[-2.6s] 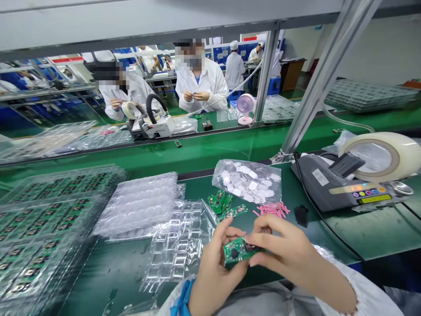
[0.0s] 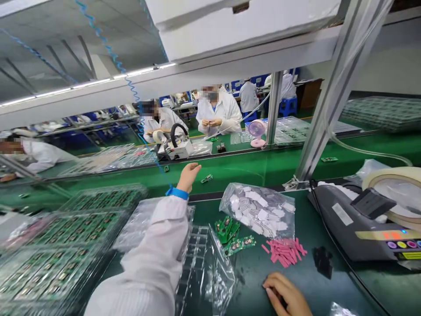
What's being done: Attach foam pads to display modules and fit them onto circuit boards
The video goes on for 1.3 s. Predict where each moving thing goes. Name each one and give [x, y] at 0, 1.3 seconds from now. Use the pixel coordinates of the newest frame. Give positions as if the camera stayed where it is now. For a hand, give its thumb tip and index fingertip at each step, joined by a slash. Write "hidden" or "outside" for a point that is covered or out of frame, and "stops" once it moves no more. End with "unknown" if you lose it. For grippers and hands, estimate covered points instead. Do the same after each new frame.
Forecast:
left hand: [202, 164]/[200, 163] [208, 273]/[202, 273]
right hand: [268, 289]/[263, 293] [299, 280]/[291, 266]

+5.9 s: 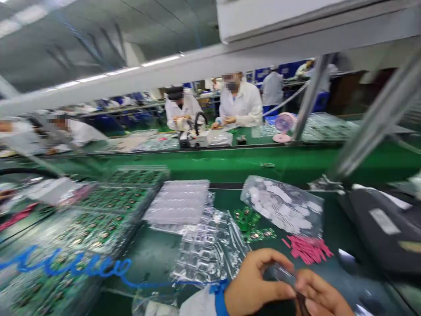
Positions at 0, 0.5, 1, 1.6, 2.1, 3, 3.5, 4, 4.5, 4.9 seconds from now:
clear plastic display frame: [282, 276] [317, 299] outside outside outside outside outside outside outside outside
dark display panel: hidden [338, 293] [360, 307] [360, 306] [349, 300] [360, 300] outside [353, 306] outside outside
left hand: [303, 303]/[295, 269] [306, 294]/[328, 299] outside outside outside outside [326, 306]/outside outside outside outside

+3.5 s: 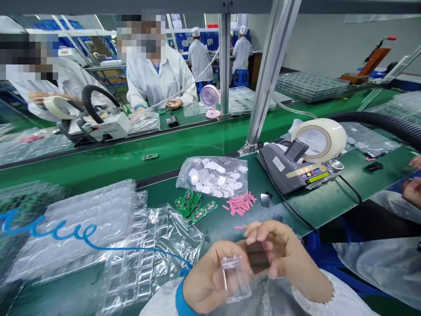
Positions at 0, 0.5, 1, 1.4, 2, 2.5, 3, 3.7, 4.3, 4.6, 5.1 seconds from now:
clear plastic display frame: [236, 278] [231, 287] [253, 306] [255, 308] [255, 303] [255, 293] [251, 281] [251, 284] [248, 280] [231, 256] [246, 259]
dark display panel: [257, 257] [249, 255] [255, 261] [257, 260] [256, 258] [254, 250] [251, 243] hidden hidden [246, 245] [257, 245]
left hand: [223, 278]/[251, 269] [220, 294]/[249, 281] outside/[273, 307] outside/[276, 303] outside/[275, 299] outside/[273, 284] [248, 311]/[263, 275] [247, 306]/[265, 278] [246, 292]/[261, 275] [220, 250]/[243, 252] [235, 253]/[256, 255]
right hand: [277, 282]/[262, 240] [263, 268]/[258, 248] [263, 249]/[266, 257] [264, 246]/[266, 256] [262, 245]/[265, 255] [263, 240]/[260, 249] [263, 242]/[258, 250] [267, 244]/[258, 258] [261, 246]/[256, 257] [279, 248]/[282, 260] [268, 262]/[263, 233]

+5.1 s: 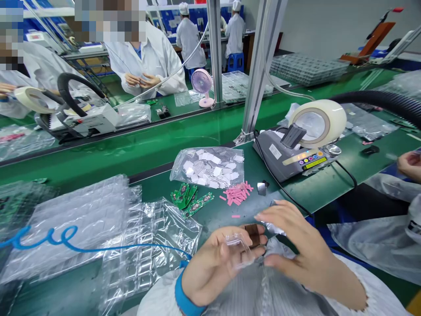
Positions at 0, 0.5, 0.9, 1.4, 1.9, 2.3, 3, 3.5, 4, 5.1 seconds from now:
clear plastic display frame: [239, 250] [231, 264] [238, 257] [235, 245] [225, 235] [216, 221] [224, 245] [229, 258] [226, 249] [236, 255]
dark display panel: [251, 235] [258, 213] [243, 257] [235, 244] [225, 235] [216, 221] [224, 245] [230, 259] [227, 249] [236, 256]
pink foam strip: [236, 216] hidden hidden hidden hidden hidden [234, 234] [226, 247] [222, 239] [233, 242]
left hand: [228, 246]/[250, 245] [228, 277]/[243, 248] [233, 275]/[247, 233] [239, 250]/[225, 241] [234, 239]/[217, 238] [218, 224]/[208, 219] [213, 240]/[231, 225] [229, 255]/[246, 250] [220, 246]/[232, 236] [224, 247]/[243, 243]
right hand: [263, 251]/[258, 222] [267, 221]/[261, 211] [258, 262]/[245, 242] [249, 254]/[252, 241] [232, 243]/[237, 231] [218, 239]/[225, 214] [239, 224]/[239, 234] [235, 235]/[235, 248] [239, 176]/[239, 174] [253, 231]/[238, 217]

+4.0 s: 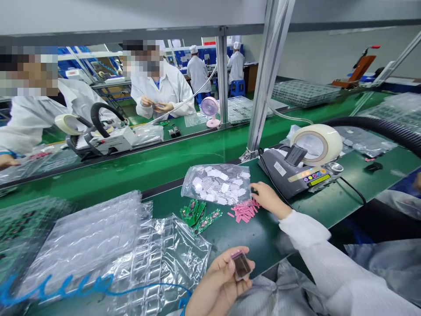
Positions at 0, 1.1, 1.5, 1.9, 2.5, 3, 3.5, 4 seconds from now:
clear plastic display frame: [241, 265] [253, 268] [259, 264] [255, 249] [264, 260] [266, 263] [259, 266] [255, 272]
dark display panel: [241, 266] [253, 269] [259, 264] [255, 250] [264, 261] [266, 263] [258, 269] hidden
pink foam strip: [237, 255] [251, 256] [255, 253] [253, 239] [262, 246] [265, 248] hidden hidden
white backing pad: hidden [266, 253] [259, 241] [260, 236] [276, 248] [278, 214] [263, 255] [255, 270]
left hand: [235, 261]/[245, 253] [241, 260]/[259, 257] [249, 260]/[260, 254] [247, 242]/[256, 240] [254, 251]/[268, 248] [257, 252]/[277, 255] [246, 241]/[275, 266] [246, 257]/[262, 257]
right hand: [247, 192]/[248, 190] [267, 246]/[252, 231] [263, 241]/[253, 236] [273, 236]/[271, 246] [285, 238]/[268, 232] [284, 215]/[270, 210] [273, 255]/[265, 258] [266, 294]/[255, 281]

